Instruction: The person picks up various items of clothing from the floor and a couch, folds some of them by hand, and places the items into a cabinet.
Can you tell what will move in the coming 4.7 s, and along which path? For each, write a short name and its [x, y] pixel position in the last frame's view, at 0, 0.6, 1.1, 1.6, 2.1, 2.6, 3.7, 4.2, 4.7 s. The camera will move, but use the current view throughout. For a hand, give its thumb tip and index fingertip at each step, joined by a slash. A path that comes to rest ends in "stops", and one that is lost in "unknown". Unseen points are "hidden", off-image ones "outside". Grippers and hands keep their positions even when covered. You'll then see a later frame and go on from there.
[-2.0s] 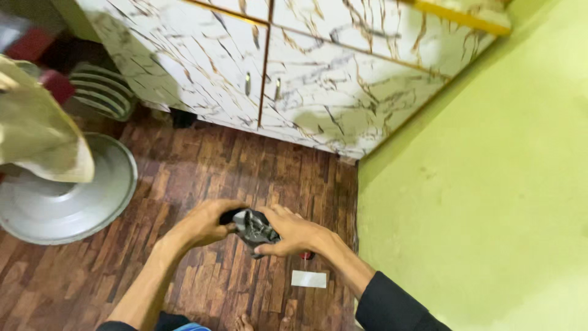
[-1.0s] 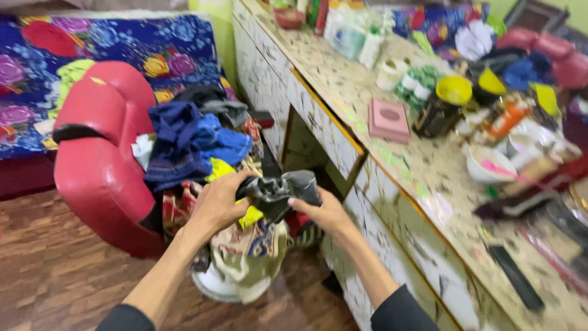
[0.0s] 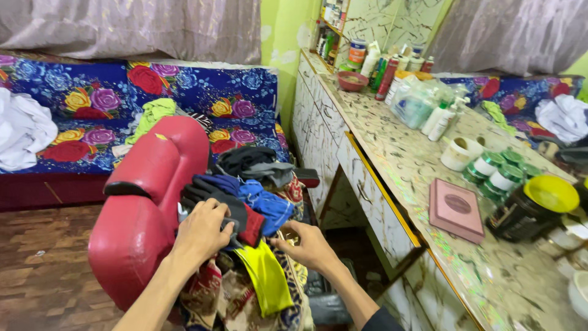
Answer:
grey and black garment with red band: [225, 211] [230, 245] hidden hidden hidden hidden hidden hidden hidden
marble-patterned cabinet door: [404, 308] [404, 308] [404, 308] outside outside outside outside outside outside
left hand: [231, 227]/[224, 216] outside outside outside outside outside outside outside outside
right hand: [274, 246]/[282, 232] outside outside outside outside outside outside outside outside

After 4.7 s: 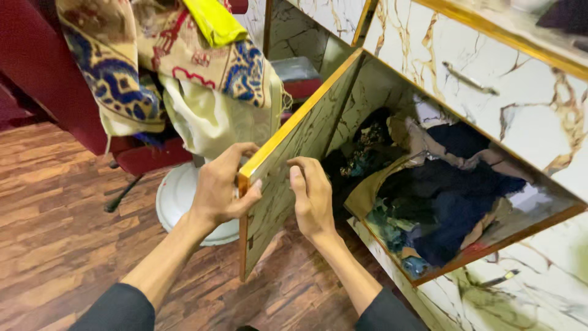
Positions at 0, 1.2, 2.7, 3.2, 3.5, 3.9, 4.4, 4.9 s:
grey and black garment with red band: hidden outside outside [190, 10] [215, 51] [275, 30] [377, 4] [430, 174]
marble-patterned cabinet door: [294, 165] [279, 152] stops
bunch of blue and neon yellow clothes: [213, 20] [213, 20] outside outside [228, 34] [281, 28] [398, 21] [441, 203]
bunch of black and grey clothes: hidden outside outside outside outside outside [307, 16] [376, 154]
left hand: [259, 177]/[254, 144] outside outside [150, 16]/outside [147, 13]/[131, 17] outside outside [428, 165]/[406, 144]
right hand: [294, 168]/[289, 163] [192, 22]/[209, 14] outside outside [232, 39]/[226, 38] [283, 23]/[276, 24] [408, 43]/[391, 57] [437, 208]/[423, 210]

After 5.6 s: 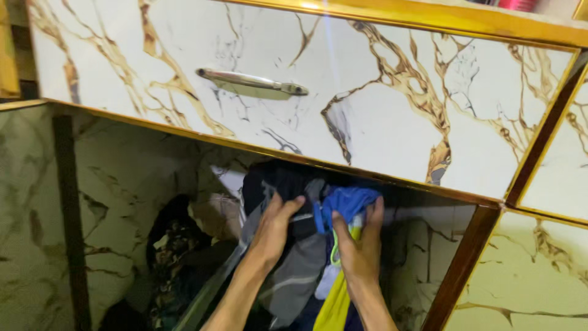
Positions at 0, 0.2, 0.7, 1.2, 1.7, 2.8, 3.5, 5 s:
marble-patterned cabinet door: [28, 221] [28, 221] [28, 221] [28, 221] [28, 221] [28, 221] [28, 221] outside
bunch of blue and neon yellow clothes: [342, 234] [353, 250] [371, 265] [462, 304] stops
bunch of black and grey clothes: [280, 234] [295, 223] [303, 227] [243, 172] stops
left hand: [297, 198]/[276, 193] [330, 225]/[324, 199] [347, 223]/[339, 202] [244, 286]/[221, 267] unknown
right hand: [337, 218]/[378, 199] [344, 232]/[351, 210] [339, 257]/[363, 238] [248, 314]/[278, 301] unknown

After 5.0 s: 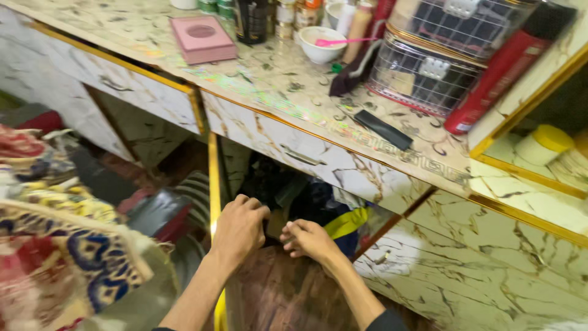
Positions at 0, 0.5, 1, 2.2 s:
marble-patterned cabinet door: [219, 225] [251, 228] [282, 196] [268, 194]
left hand: [259, 223]/[263, 218] [262, 256]/[271, 237] [326, 231]/[337, 205] [337, 206]/[337, 195]
right hand: [289, 224]/[284, 233] [288, 302]/[293, 283] [362, 240]/[363, 224] [360, 239]/[348, 212]

